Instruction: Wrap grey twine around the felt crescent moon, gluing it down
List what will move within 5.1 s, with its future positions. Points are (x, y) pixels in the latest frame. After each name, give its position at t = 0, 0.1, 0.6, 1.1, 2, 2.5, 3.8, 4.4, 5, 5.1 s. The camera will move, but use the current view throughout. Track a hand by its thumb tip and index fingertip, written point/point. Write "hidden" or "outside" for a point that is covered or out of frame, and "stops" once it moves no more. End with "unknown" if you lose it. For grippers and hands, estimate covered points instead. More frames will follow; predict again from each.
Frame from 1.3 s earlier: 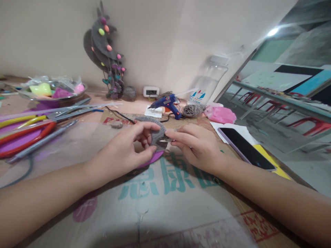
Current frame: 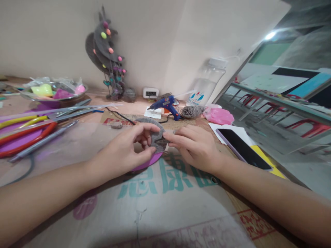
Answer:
small metal thread snips: (167, 142) (166, 142) (167, 142) (167, 142) (168, 142) (169, 143) (166, 144) (179, 133) stops
left hand: (155, 148)/(160, 132) (154, 148)/(160, 132) (154, 147)/(160, 132) (154, 146)/(160, 132) (155, 147)/(161, 133) (154, 147)/(161, 132) (155, 148)/(161, 134) (155, 144)/(157, 129) (156, 138)/(150, 147) (155, 136)/(147, 149)
right hand: (175, 140)/(165, 137) (175, 140)/(165, 137) (174, 141)/(165, 136) (171, 142)/(165, 135) (174, 141)/(169, 140) (170, 144)/(167, 138) (170, 144)/(165, 140) (168, 134)/(166, 136) stops

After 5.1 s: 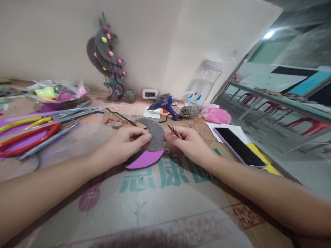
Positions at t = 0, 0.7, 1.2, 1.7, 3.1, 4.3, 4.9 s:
small metal thread snips: (176, 134) (174, 135) (174, 136) (176, 132) (167, 139) (176, 137) (178, 133)
left hand: (153, 135)/(147, 147) (154, 137)/(148, 149) (154, 139)/(144, 149) (155, 139)/(147, 138) (152, 142)/(157, 129) (150, 135)/(152, 128) (155, 137)/(151, 146)
right hand: (165, 134)/(165, 140) (163, 137)/(166, 145) (162, 137)/(166, 145) (164, 134)/(166, 140) (169, 140)/(164, 134) (164, 136)/(166, 144) (166, 134)/(169, 140)

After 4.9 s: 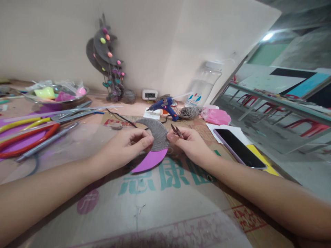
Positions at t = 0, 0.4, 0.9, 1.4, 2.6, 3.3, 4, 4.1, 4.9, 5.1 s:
twine-wrapped purple felt crescent moon: (159, 140) (159, 138) (160, 139) (160, 138) (157, 139) (147, 131) (145, 131) (145, 133) stops
small metal thread snips: (178, 134) (178, 133) (179, 133) (180, 132) (170, 134) (174, 146) (169, 137) (168, 138) stops
left hand: (155, 138)/(151, 147) (155, 145)/(150, 152) (155, 145)/(150, 153) (154, 140)/(147, 152) (155, 138)/(151, 140) (155, 138)/(148, 147) (152, 136)/(147, 143) stops
right hand: (166, 135)/(169, 142) (166, 135)/(169, 141) (166, 135)/(170, 141) (167, 134)/(171, 140) (159, 138)/(157, 140) (159, 147)/(161, 151) (171, 139)/(163, 132) (171, 140)/(163, 133) (169, 142)/(163, 137) (169, 143)/(163, 137)

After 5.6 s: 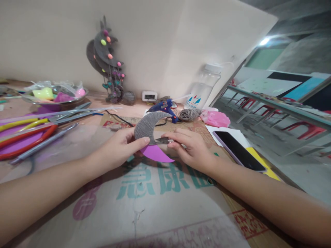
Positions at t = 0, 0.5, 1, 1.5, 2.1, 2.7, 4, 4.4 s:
small metal thread snips: (167, 141) (165, 143) (165, 143) (166, 142) (164, 144) (173, 138) (165, 142) (165, 142)

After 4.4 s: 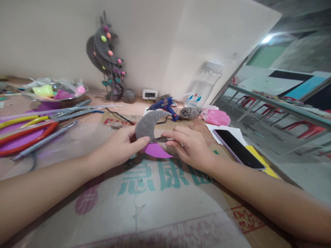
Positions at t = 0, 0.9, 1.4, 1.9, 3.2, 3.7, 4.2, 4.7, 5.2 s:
small metal thread snips: (165, 140) (166, 140) (164, 141) (164, 140) (168, 141) (169, 138) (167, 141) (167, 140) (176, 141)

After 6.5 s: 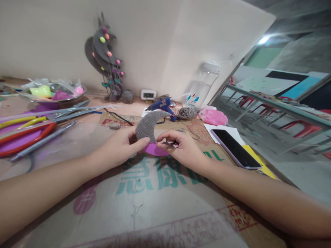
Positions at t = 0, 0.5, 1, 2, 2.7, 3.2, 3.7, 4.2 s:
small metal thread snips: (171, 144) (169, 146) (176, 136) (163, 138) stops
left hand: (150, 140)/(146, 146) (151, 143)/(150, 144) (149, 138)/(144, 144) (147, 137)/(144, 141) (148, 138)/(145, 142) (148, 136)/(144, 140) stops
right hand: (159, 145)/(158, 144) (159, 149)/(159, 148) (164, 134)/(165, 138) (166, 141)/(157, 133) stops

